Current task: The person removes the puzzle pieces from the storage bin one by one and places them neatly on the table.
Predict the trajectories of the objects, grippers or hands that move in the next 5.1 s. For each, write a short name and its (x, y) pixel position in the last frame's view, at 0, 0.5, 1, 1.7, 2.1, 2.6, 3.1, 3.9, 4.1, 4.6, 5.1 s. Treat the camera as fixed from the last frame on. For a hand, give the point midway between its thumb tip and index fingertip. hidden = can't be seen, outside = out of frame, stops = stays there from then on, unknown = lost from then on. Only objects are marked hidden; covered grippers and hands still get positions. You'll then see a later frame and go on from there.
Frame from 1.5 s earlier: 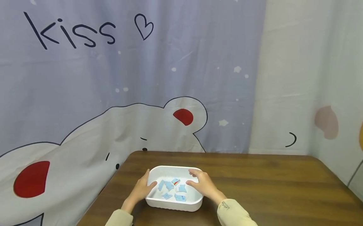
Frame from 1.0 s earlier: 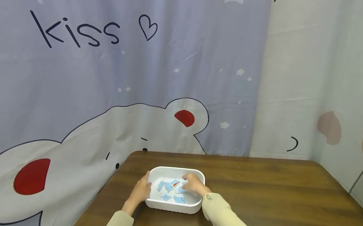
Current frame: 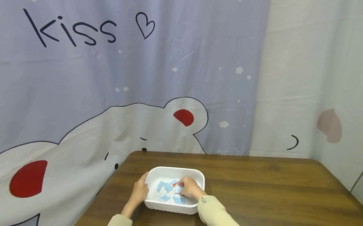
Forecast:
light blue puzzle piece with white edge: (178, 190) (180, 180) (199, 175) (215, 195) (214, 198) stops
right hand: (178, 188) (177, 177) (197, 173) (212, 192) (211, 196) (211, 194) (208, 178) (177, 182) (175, 184) (172, 191) (173, 197)

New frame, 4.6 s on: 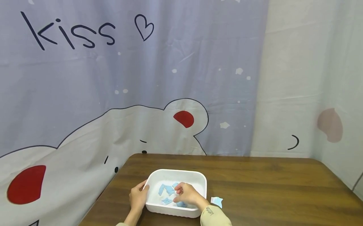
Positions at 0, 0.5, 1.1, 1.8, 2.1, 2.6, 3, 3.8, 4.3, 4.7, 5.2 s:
light blue puzzle piece with dark mark: (181, 204) (181, 204) (181, 204) (181, 204) (179, 203) (179, 203) (180, 196) (199, 182) (225, 193) (227, 204) (228, 207)
right hand: (173, 194) (175, 200) (175, 202) (176, 202) (180, 203) (178, 202) (178, 195) (196, 181) (220, 191) (223, 202) (224, 205)

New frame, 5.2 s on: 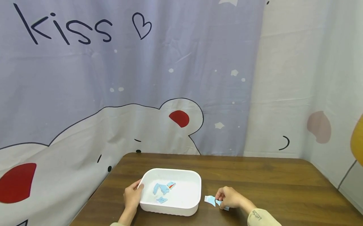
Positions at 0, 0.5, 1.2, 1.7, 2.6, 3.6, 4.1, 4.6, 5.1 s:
right hand: (217, 203) (216, 199) (209, 184) (188, 178) (160, 193) (162, 200) (159, 201) stops

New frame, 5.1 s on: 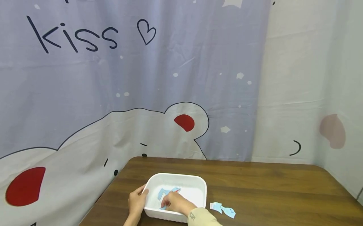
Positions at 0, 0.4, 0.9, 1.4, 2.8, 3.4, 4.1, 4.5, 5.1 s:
small light blue and white puzzle piece: (163, 207) (163, 205) (168, 193) (185, 171) (239, 202) (240, 209) (240, 209) stops
right hand: (163, 208) (162, 205) (167, 192) (183, 172) (237, 202) (238, 209) (236, 207) (226, 190) (203, 181)

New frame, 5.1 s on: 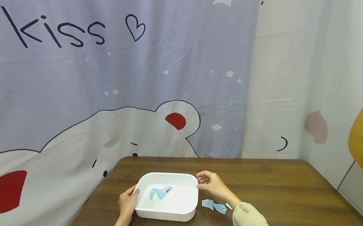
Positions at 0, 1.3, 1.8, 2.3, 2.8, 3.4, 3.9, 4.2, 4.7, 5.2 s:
light blue puzzle piece with red stripe: (168, 189) (168, 189) (168, 189) (168, 189) (168, 190) (167, 190) (166, 189) (164, 191) (171, 186) (195, 179)
right hand: (195, 180) (161, 184) (163, 184) (163, 188) (164, 190) (166, 188) (163, 187) (161, 190) (168, 185) (191, 178)

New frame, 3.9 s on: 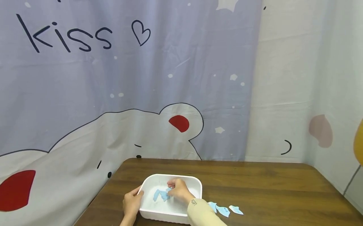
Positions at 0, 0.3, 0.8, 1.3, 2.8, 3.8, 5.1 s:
light blue puzzle piece with red stripe: (169, 190) (167, 192) (175, 187) (199, 181) (243, 207) stops
right hand: (167, 188) (164, 191) (171, 186) (195, 180) (237, 204) (220, 189) (164, 182)

